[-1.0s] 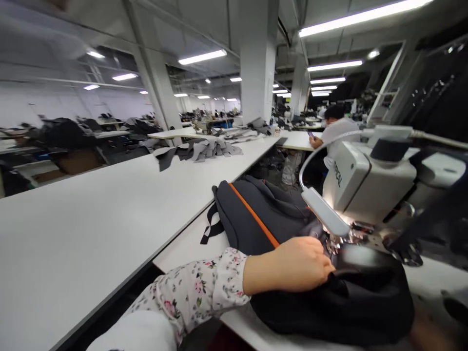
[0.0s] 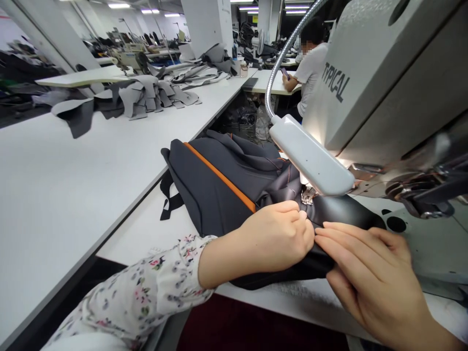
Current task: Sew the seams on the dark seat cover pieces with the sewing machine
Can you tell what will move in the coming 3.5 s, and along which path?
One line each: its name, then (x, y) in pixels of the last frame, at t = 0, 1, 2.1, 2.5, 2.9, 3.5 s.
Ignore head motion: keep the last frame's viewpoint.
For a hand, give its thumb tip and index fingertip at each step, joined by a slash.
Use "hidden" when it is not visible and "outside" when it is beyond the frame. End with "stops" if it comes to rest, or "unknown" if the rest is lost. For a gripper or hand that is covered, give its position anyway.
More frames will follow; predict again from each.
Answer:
dark seat cover with orange stripe: (252, 205) (263, 221) (246, 268) (246, 266) (248, 268) (250, 277)
left hand: (311, 232)/(301, 232) (318, 227)/(301, 221) (301, 223)/(306, 224) (301, 223)/(304, 222) (305, 226)/(308, 226) (308, 223)/(315, 221)
right hand: (333, 259)/(316, 243) (236, 278)/(243, 278) (338, 243)/(309, 214) (345, 230)/(315, 211) (346, 229)/(314, 206) (348, 218)/(313, 200)

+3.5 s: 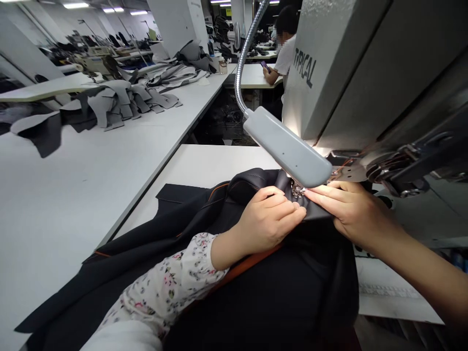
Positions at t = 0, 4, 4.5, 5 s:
dark seat cover with orange stripe: (249, 278) (250, 258) (248, 265) (246, 271)
left hand: (299, 215)/(307, 212) (310, 232)/(307, 214) (306, 226)/(307, 211) (305, 229)/(306, 212)

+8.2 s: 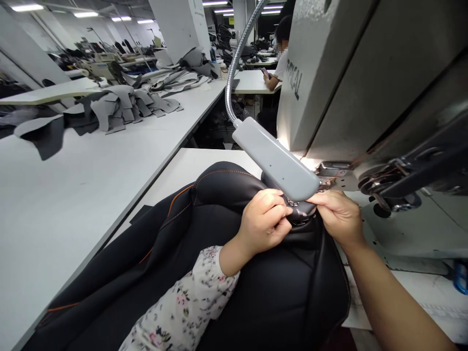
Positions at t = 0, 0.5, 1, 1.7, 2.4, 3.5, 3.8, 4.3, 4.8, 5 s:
dark seat cover with orange stripe: (234, 268) (206, 271) (195, 277) (265, 212) (254, 203) (279, 225) (281, 228) (281, 233) stops
left hand: (283, 214)/(293, 215) (262, 320)/(273, 293) (160, 340)/(184, 314) (277, 236)/(279, 238) (268, 235)/(260, 231) (285, 240)/(297, 222) (286, 234)/(292, 206) (290, 227)/(296, 218) (290, 222)/(297, 214) (289, 219)/(298, 214)
right hand: (316, 198)/(301, 198) (317, 201)/(303, 195) (322, 199)/(307, 193) (294, 244)/(292, 251) (282, 242)/(278, 241) (311, 223)/(303, 215) (305, 227)/(293, 219) (310, 213)/(299, 210) (309, 211)/(300, 208) (312, 210)/(301, 206)

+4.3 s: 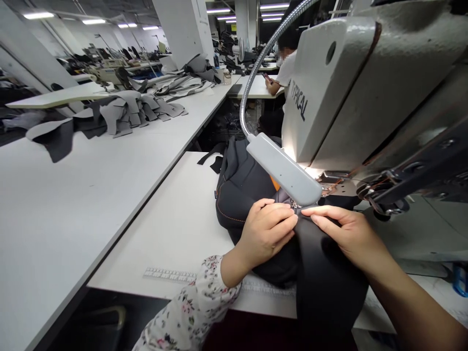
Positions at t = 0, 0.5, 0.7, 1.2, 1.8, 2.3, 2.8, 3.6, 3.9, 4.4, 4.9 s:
dark seat cover with orange stripe: (285, 234) (284, 234) (284, 236) (284, 233) (278, 224) (285, 233) (278, 222) (272, 221) (273, 224) (287, 235) (295, 233)
blue thread snips: (460, 279) (460, 279) (460, 279) (460, 279) (460, 279) (466, 276) outside hidden hidden (358, 229) (433, 265)
left hand: (294, 229)/(299, 220) (293, 224)/(300, 217) (293, 221)/(301, 217) (292, 219)/(303, 217) (323, 248)/(331, 219) (355, 242)/(328, 230) (346, 236)/(333, 207) (332, 236)/(328, 229) (340, 237)/(336, 211) (340, 245)/(348, 220) (324, 277)/(344, 270)
right hand: (312, 215)/(302, 212) (311, 214)/(302, 211) (314, 213)/(304, 209) (315, 208)/(304, 205) (313, 218)/(301, 212) (450, 281)/(447, 276) (462, 290)/(450, 282) (313, 208)/(316, 206) (371, 216)/(360, 204) (344, 226)/(335, 213) (427, 270)/(423, 261)

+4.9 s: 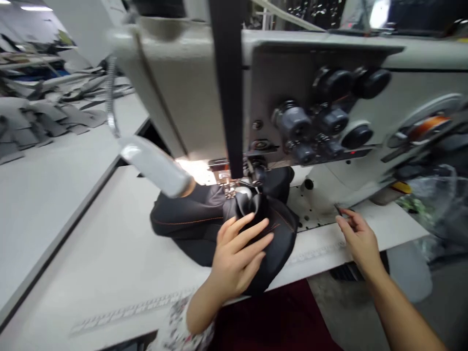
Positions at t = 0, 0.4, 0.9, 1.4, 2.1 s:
dark seat cover with orange stripe: (230, 222) (241, 233) (222, 232) (241, 226) (237, 236)
blue thread snips: (341, 214) (366, 214) (349, 217) (349, 217) hidden
left hand: (257, 252)/(271, 240) (220, 266)/(241, 292) (169, 227)/(185, 228) (192, 204)/(179, 195) (218, 244)/(231, 233)
right hand: (338, 218)/(339, 213) (358, 213)/(363, 212) (261, 215)/(239, 202) (269, 196)/(266, 180) (259, 218)/(246, 226)

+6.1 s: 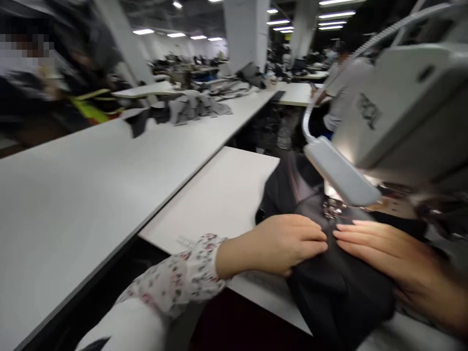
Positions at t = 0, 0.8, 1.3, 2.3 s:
dark seat cover with orange stripe: (322, 249) (336, 252) (332, 245) (328, 237)
left hand: (316, 265)/(331, 251) (316, 251)/(338, 247) (308, 241)/(334, 244) (319, 219)/(328, 231)
right hand: (375, 266)/(345, 251) (369, 253)/(350, 256) (365, 247)/(348, 243) (383, 271)/(365, 267)

